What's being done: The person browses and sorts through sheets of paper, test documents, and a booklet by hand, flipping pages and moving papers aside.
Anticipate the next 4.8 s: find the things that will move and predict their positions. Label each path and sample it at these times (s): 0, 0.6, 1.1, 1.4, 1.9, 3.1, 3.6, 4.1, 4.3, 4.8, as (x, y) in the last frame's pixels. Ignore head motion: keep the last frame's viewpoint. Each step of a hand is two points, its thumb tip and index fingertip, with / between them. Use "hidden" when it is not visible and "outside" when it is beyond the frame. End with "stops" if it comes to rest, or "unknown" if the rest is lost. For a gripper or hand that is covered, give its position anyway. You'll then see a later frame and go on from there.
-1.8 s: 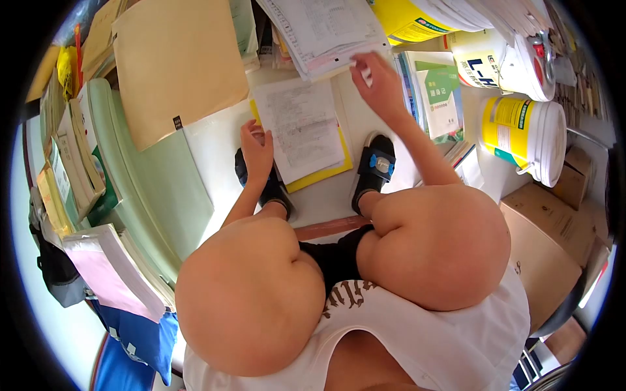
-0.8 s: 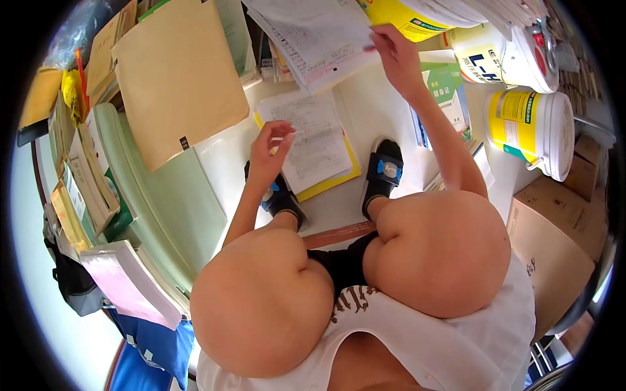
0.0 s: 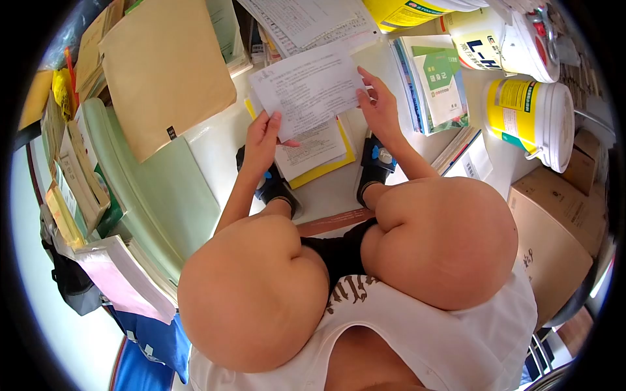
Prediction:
folded white printed test sheet: (307, 89) (300, 94) (308, 108) (319, 125) (297, 134) (291, 139) (311, 134) stops
white sheet with red handwriting: hidden hidden hidden hidden (306, 21) (306, 21) (294, 9) (290, 0) outside (314, 80)
left hand: (277, 113)/(288, 106) (276, 122)/(274, 109) (290, 132)/(272, 103) (303, 157)/(302, 141) (277, 141)/(271, 141) (275, 149)/(265, 142) (287, 134)/(286, 129) (293, 139)/(291, 134) (291, 139)/(290, 134) (286, 126)/(251, 92)
right hand: (361, 92)/(359, 70) (352, 99)/(350, 91) (360, 118)/(357, 112) (371, 114)/(373, 101) (334, 126)/(337, 111) (345, 109)/(353, 103) (329, 27)/(349, 7) (327, 25)/(345, 8) (332, 12)/(343, 1) (374, 98)/(376, 92)

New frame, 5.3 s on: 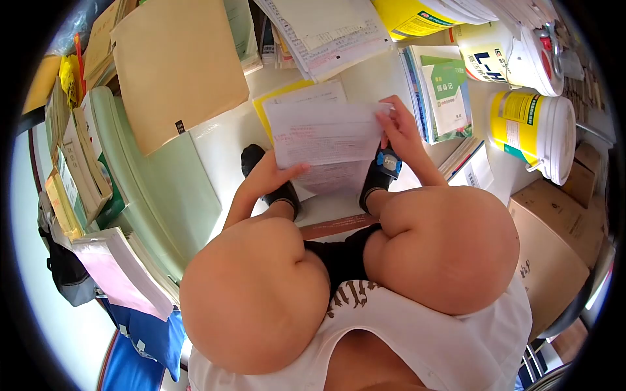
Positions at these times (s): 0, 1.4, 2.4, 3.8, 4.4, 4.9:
white sheet with red handwriting: (328, 142) (311, 134) (311, 134) hidden hidden hidden
folded cream paper sheet: (318, 17) outside (344, 63) (329, 169) stops
left hand: (306, 166)/(305, 151) (278, 142)/(277, 134) (342, 158)/(322, 80) (276, 144)/(255, 127) (279, 137)/(275, 120) (281, 116)/(291, 109)
right hand: (378, 117)/(377, 110) (312, 23)/(313, 11) (345, 92)/(343, 90) (354, 99)/(359, 83) (330, 33)/(322, 22) (363, 44)/(358, 35)

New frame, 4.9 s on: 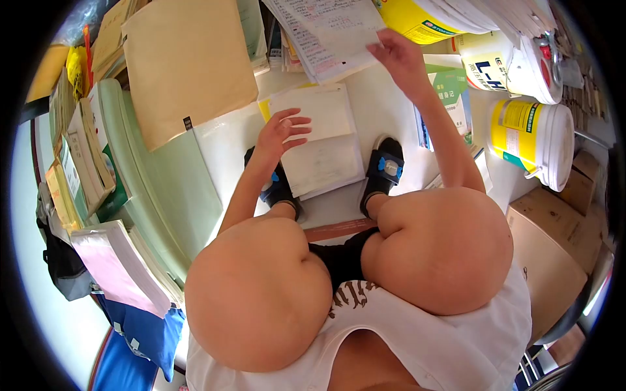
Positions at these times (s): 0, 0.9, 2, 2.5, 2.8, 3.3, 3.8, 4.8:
test paper with QR code: (337, 26) (329, 120) (323, 121) (321, 123) (320, 128) (339, 156) (312, 139) (314, 137)
thick stack of white test papers: (315, 47) (315, 47) (315, 47) (315, 47) (315, 47) (315, 47) (315, 47) (330, 35)
left hand: (288, 118)/(297, 111) (300, 126)/(297, 116) (295, 125)/(293, 115) (293, 127)/(292, 116) (293, 130)/(292, 122) (297, 154)/(292, 143) (292, 144)/(286, 133) (288, 137)/(267, 129)
right hand: (370, 50)/(365, 41) (369, 100)/(369, 82) (367, 96)/(356, 95) (361, 108)/(356, 94) (355, 129)/(355, 120) (371, 132)/(375, 121) (341, 117)/(347, 110) (364, 37)/(386, 26)

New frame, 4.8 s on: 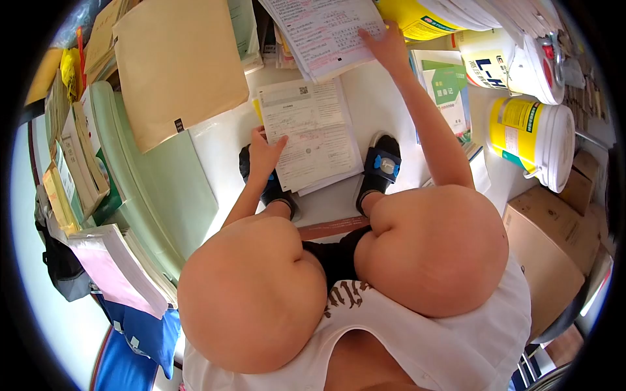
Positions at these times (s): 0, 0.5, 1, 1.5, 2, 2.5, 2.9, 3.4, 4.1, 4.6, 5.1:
test paper with QR code: (309, 135) (319, 134) (329, 142) (313, 131) (319, 130) (316, 134) (347, 107) (322, 132) (316, 132) (352, 124) (358, 144)
thick stack of white test papers: (325, 31) (327, 39) (332, 52) (408, 97) (372, 116) (315, 134) (333, 107) (323, 124) (316, 121) (333, 123) (339, 126)
left hand: (283, 135)/(261, 127) (299, 140)/(277, 119) (301, 136)/(293, 127) (291, 142)/(290, 130) (294, 141)/(290, 125) (291, 141)/(283, 129) (301, 137)/(293, 122) (304, 145)/(294, 118) (296, 141)/(269, 100) (292, 123)/(292, 102) (328, 90)/(325, 68)
right hand: (360, 33)/(384, 22) (371, 51)/(374, 44) (365, 69)/(365, 57) (423, 131)/(426, 117) (375, 143)/(372, 127) (348, 130)/(339, 117) (346, 127)/(345, 116) (341, 133)/(340, 119) (338, 133)/(338, 119) (353, 132)/(349, 111) (348, 127)/(336, 109)

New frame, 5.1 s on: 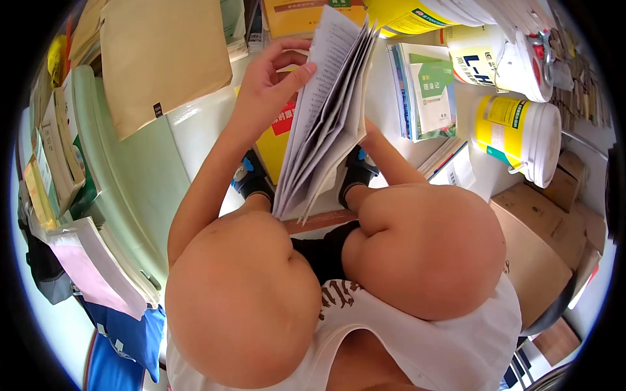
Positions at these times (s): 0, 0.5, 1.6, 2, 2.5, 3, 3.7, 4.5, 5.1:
test paper with QR code: (344, 132) (317, 117) (335, 102) (322, 115) (309, 119) (299, 131) (313, 120) (332, 106) (329, 100)
thick stack of white test papers: (325, 112) (313, 115) (307, 105) (308, 116) (307, 121) (299, 131) (284, 165) (316, 108) (340, 100)
left hand: (316, 71)/(314, 50) (280, 91)/(284, 79) (262, 111)/(268, 83) (261, 114)/(266, 109) (273, 125)/(268, 114) (278, 138)/(258, 120) (259, 142)/(252, 149) (284, 102)/(294, 100) (289, 83)/(295, 80)
right hand: (333, 116)/(321, 98) (336, 122)/(329, 103) (350, 109)/(346, 96) (340, 124)/(340, 107) (333, 125)/(339, 108) (326, 131)/(326, 117) (330, 154)/(322, 143) (346, 105)/(336, 96) (352, 94)/(343, 82)

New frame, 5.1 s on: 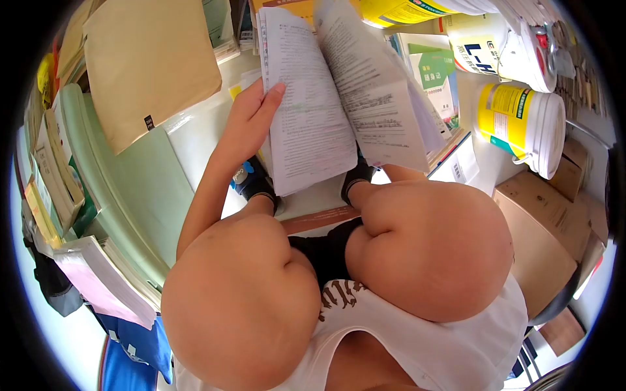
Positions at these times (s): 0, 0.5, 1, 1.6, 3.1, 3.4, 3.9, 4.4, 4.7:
test paper with QR code: (327, 98) (324, 93) hidden hidden (305, 97) (305, 102) (305, 85) (305, 63) (305, 49)
thick stack of white test papers: (337, 98) (314, 95) (349, 107) (349, 91) (305, 97) (305, 102) (304, 113) (299, 99) (305, 49)
left hand: (282, 86)/(289, 81) (269, 89)/(250, 60) (330, 99)/(344, 83) (300, 90)/(307, 84) (283, 115)/(277, 108) (285, 136)/(289, 135) (284, 118)/(275, 91) (274, 115)/(275, 104) (277, 68)/(269, 63)
right hand: (350, 90)/(340, 78) (347, 94)/(342, 81) (341, 99)/(327, 85) (352, 86)/(350, 72) (332, 117)/(332, 103) (335, 120)/(333, 105) (321, 113)/(314, 93) (324, 106)/(318, 96) (346, 41)/(346, 34)

